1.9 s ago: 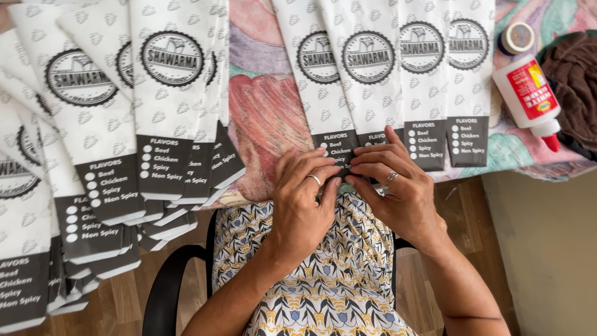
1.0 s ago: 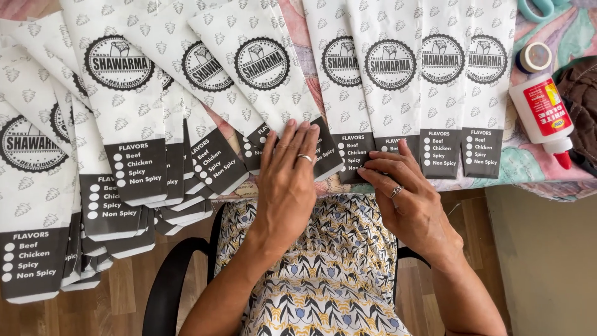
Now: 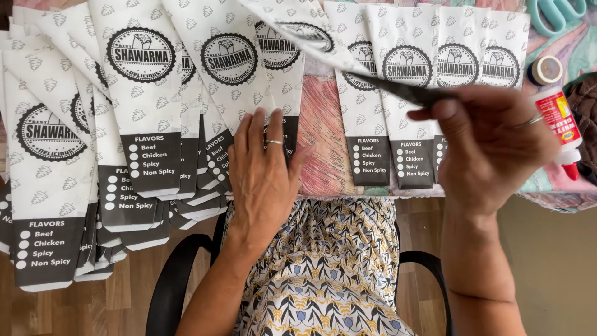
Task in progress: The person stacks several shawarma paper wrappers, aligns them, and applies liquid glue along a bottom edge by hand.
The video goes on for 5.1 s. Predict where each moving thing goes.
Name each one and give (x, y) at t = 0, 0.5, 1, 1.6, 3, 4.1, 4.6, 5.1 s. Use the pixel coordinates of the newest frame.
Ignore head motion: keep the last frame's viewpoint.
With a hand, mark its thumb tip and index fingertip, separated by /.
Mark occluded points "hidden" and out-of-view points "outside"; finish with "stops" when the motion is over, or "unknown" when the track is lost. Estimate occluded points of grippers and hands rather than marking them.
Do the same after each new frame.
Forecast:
black and white shawarma wrapper: (340, 63) (315, 112) (313, 103) (310, 94) (318, 107) (332, 102) (330, 103) (338, 102)
black and white shawarma wrapper: (233, 79) (281, 84) (258, 87) (216, 86) (198, 106) stops
black and white shawarma wrapper: (283, 77) (283, 77) (283, 77) (283, 77) (267, 108) (278, 106) (278, 106) (297, 99)
left hand: (311, 147)/(279, 112) (274, 97)/(263, 72) (249, 94)/(230, 77) (202, 96)/(200, 89) (292, 186)/(290, 168) (333, 200)/(331, 195) (310, 198)/(323, 186) (307, 190)/(313, 169)
right hand: (436, 105)/(454, 98) (382, 120)/(403, 121) unknown

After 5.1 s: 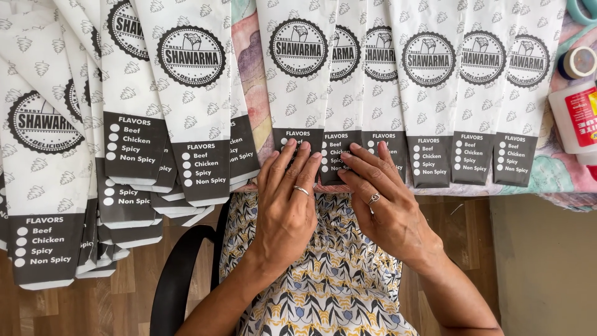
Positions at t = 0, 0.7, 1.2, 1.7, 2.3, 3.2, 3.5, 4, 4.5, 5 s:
black and white shawarma wrapper: (195, 87) (195, 87) (195, 87) (195, 87) (195, 87) (186, 80) (148, 82) (134, 82) stops
black and white shawarma wrapper: hidden hidden hidden hidden (233, 90) (220, 78) (239, 70) (242, 75) (243, 77) (243, 82)
black and white shawarma wrapper: (131, 70) (131, 70) (131, 70) (131, 70) (131, 70) (131, 70) (93, 88) (72, 87) stops
left hand: (307, 178)/(315, 156) (297, 189)/(294, 176) (292, 173)/(292, 173) (290, 172)/(291, 171) (298, 173)/(289, 160) (217, 170)/(199, 140) (198, 170)/(179, 139) (201, 174)/(198, 157) (249, 188)/(249, 168) (245, 176)/(244, 175)
right hand: (356, 186)/(339, 174) (311, 190)/(308, 183) (308, 180)/(310, 182) (311, 173)/(314, 177) (317, 172)/(313, 174) (264, 180)/(226, 159) (266, 186)/(238, 163) (249, 197)/(250, 173) (257, 190)/(256, 176) (261, 179)/(265, 181)

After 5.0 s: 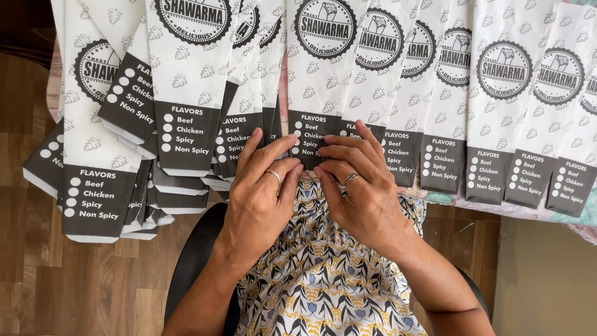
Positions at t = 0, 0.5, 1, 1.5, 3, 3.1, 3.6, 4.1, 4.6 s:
white glue bottle with red nozzle: outside outside outside outside outside outside (583, 222) (580, 219) (579, 215)
black and white shawarma wrapper: (321, 64) (331, 60) (366, 57) stops
left hand: (298, 162)/(299, 160) (298, 158)/(304, 143) (300, 155)/(326, 147) (515, 197)/(522, 184) (545, 210)/(554, 189) (545, 204)/(551, 188) (527, 181)/(552, 182) stops
right hand: (316, 167)/(320, 170) (331, 162)/(326, 164) (386, 171)/(384, 164) (596, 175)/outside outside outside outside outside outside

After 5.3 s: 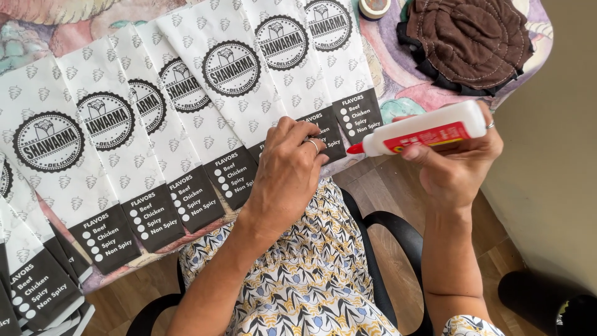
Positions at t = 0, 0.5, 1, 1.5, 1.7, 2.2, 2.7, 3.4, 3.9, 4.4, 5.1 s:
white glue bottle with red nozzle: (422, 132) (374, 150) (407, 140) (406, 137) (394, 138) (430, 132) (351, 154) (373, 150) (349, 151) (340, 152) (333, 154)
left hand: (326, 160)/(323, 143) (327, 177)/(322, 141) (328, 158)/(323, 144) (305, 149)/(322, 139) (308, 147)/(322, 138) (313, 153)/(324, 138) (298, 187)/(286, 157) (291, 176)/(283, 157) (272, 167)/(282, 154) (273, 165)/(283, 153) (245, 185)/(237, 171)
right hand: (408, 154)/(446, 120) (357, 175)/(388, 138) (390, 160)/(432, 140) (389, 158)/(428, 139) (379, 161)/(416, 129) (416, 151)/(453, 122) (337, 181)/(370, 138) (360, 173)/(399, 137) (342, 175)/(378, 140) (329, 175)/(360, 137) (330, 177)/(368, 144)

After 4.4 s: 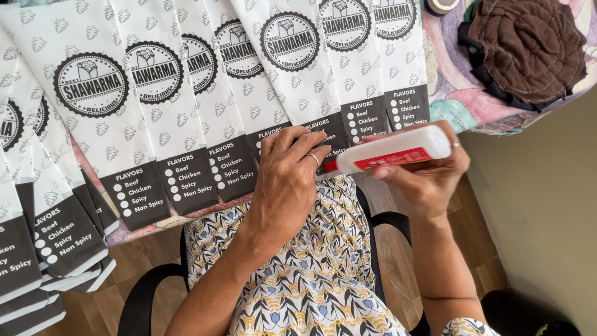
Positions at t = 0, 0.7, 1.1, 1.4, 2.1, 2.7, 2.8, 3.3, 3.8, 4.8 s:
white glue bottle with red nozzle: (392, 151) (390, 152) (332, 161) (348, 155) (322, 162) (354, 154) (323, 161) (265, 176) (299, 168) (297, 169)
left hand: (316, 155)/(329, 144) (284, 171)/(281, 155) (287, 197)/(281, 157) (292, 193)/(281, 157) (263, 171)/(280, 155) (241, 180)/(233, 167) (242, 191)/(232, 172) (241, 207)/(230, 169) (239, 190)/(233, 171) (213, 182)/(229, 167)
right hand: (375, 173)/(416, 140) (378, 176)/(439, 148) (316, 186)/(342, 149) (334, 178)/(360, 148) (314, 184)/(358, 150) (347, 179)/(401, 146) (318, 188)/(362, 151) (251, 207)/(271, 159) (293, 192)/(323, 160) (296, 188)/(332, 164)

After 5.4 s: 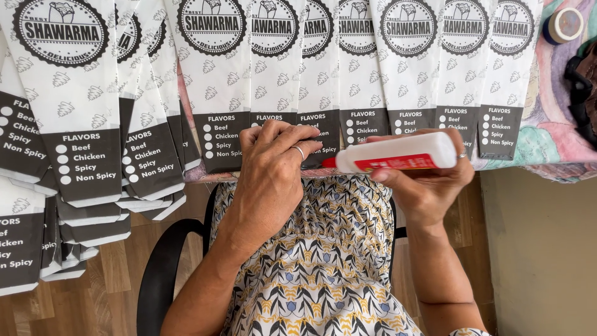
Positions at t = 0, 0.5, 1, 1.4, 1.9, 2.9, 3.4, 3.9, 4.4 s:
white glue bottle with red nozzle: (394, 155) (425, 153) (374, 153) (420, 151) (350, 148) (312, 146) (351, 152) (355, 151) (324, 149)
left hand: (296, 152)/(318, 143) (282, 151)/(281, 133) (280, 154)/(290, 141) (281, 155)/(296, 145) (273, 169)/(270, 143) (275, 180)/(272, 145) (277, 164)/(273, 151) (253, 160)/(272, 147) (251, 165)/(271, 146)
right hand: (374, 176)/(445, 150) (407, 173)/(481, 153) (356, 173)/(412, 146) (405, 171)/(475, 144) (333, 174)/(389, 145) (304, 174)/(342, 130) (337, 174)/(397, 149) (340, 173)/(394, 146) (309, 172)/(343, 137)

